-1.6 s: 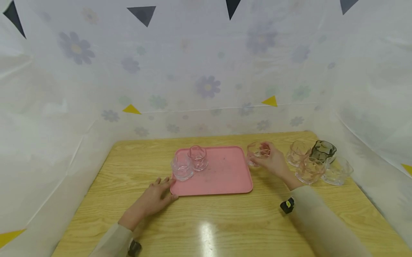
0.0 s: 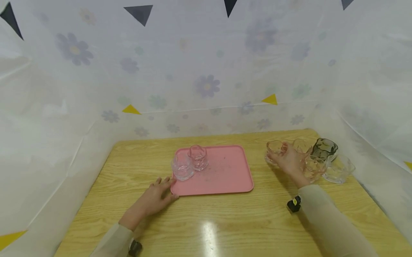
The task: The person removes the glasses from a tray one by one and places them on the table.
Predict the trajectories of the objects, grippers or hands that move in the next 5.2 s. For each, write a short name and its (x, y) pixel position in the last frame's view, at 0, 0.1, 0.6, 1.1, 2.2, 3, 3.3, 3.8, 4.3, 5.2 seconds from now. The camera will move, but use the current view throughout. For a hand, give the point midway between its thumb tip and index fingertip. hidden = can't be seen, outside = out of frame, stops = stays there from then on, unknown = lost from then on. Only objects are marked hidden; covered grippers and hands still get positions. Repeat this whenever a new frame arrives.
pink glass cup: (198, 158) (198, 158) (198, 158) (198, 158) (198, 158) (198, 158) (198, 157) (199, 158) (208, 157) (235, 156)
right hand: (278, 147) (278, 147) (277, 143) (264, 139) (209, 154) (200, 155) (199, 155) (200, 155) (209, 154) (237, 154)

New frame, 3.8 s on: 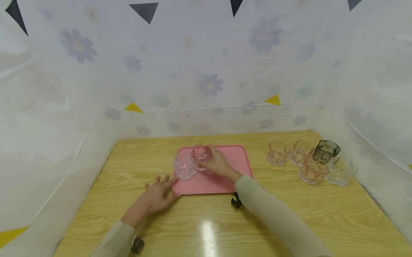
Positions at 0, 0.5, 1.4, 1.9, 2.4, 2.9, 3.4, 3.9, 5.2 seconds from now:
pink glass cup: (202, 157) (210, 156) (238, 156) (259, 161) (278, 166) (287, 169) stops
right hand: (202, 155) (211, 153) (239, 154) (260, 158) (278, 163) (288, 166) (289, 167) (289, 167) (259, 154)

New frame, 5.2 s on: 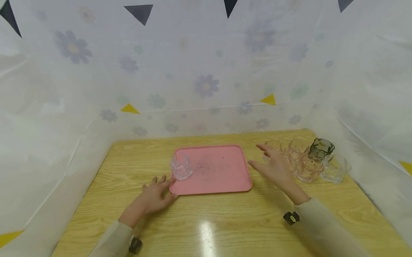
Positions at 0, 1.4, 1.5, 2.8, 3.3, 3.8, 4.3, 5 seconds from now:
clear glass cup: (182, 167) (182, 167) (182, 167) (187, 165) (200, 162) (217, 160) (237, 162) (273, 177)
right hand: (255, 153) (189, 162) (186, 162) (185, 162) (197, 158) (215, 157) (236, 158) (273, 172)

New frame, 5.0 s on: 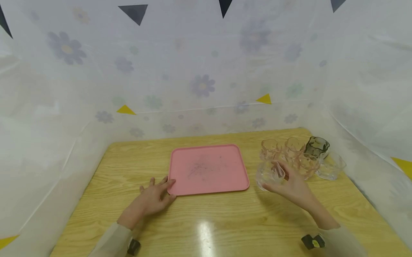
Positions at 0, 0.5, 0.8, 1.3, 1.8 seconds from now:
clear glass cup: (270, 176) (294, 183) (306, 187) (321, 190) (323, 191)
right hand: (270, 171) (294, 180) (306, 183) (323, 184) (325, 186)

